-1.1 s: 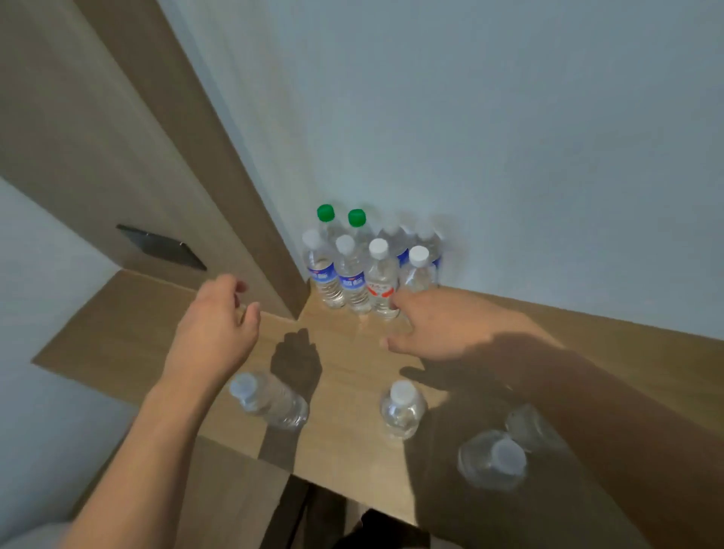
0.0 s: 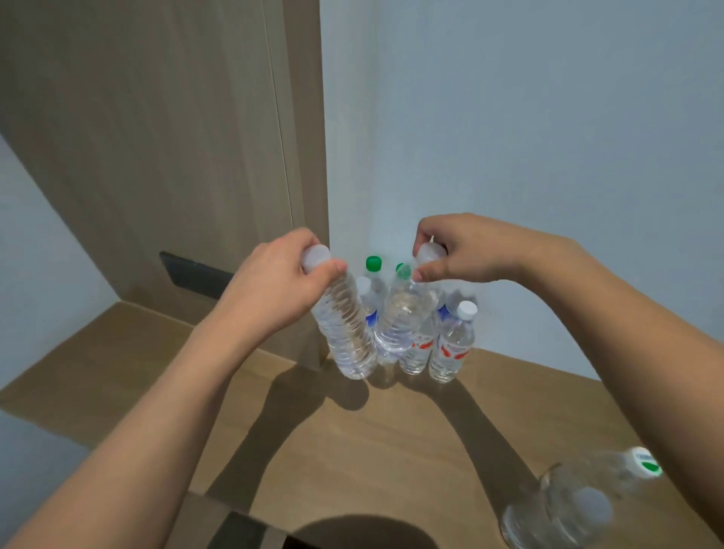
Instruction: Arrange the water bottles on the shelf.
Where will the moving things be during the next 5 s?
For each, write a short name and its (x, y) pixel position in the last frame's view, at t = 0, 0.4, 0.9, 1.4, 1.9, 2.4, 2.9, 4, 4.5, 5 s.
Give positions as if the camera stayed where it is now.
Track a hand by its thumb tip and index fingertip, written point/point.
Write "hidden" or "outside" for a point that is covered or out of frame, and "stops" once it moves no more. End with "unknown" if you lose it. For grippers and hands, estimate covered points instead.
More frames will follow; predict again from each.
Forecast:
clear ribbed bottle with white cap: (342, 317) (346, 345) (349, 342) (336, 330) stops
clear unlabeled bottle with white cap: (405, 308) (383, 356) (374, 357) (379, 347) (368, 334) stops
clear unlabeled bottle with white cap: (554, 520) (554, 520) (554, 520) (554, 520) (554, 520) (499, 454) (441, 464) (412, 363) stops
green-label bottle with white and green cap: (597, 474) (597, 474) (597, 474) (597, 474) (612, 480) (625, 453) (503, 434) (449, 356) (453, 358) (453, 363)
left hand: (345, 257)/(323, 261) (359, 306)/(342, 301) (353, 314)/(348, 303) (405, 324)/(401, 304) (636, 547)/(595, 486) (543, 396)/(506, 408) (482, 441)/(469, 415) (426, 330)/(418, 318) stops
right hand: (410, 275)/(417, 253) (388, 324)/(389, 308) (377, 322)/(380, 308) (503, 334)/(503, 312) (620, 472)/(616, 447) (610, 385)/(646, 392) (491, 398)/(516, 389) (436, 324)/(452, 323) (441, 327)/(458, 325) (443, 341)/(463, 334)

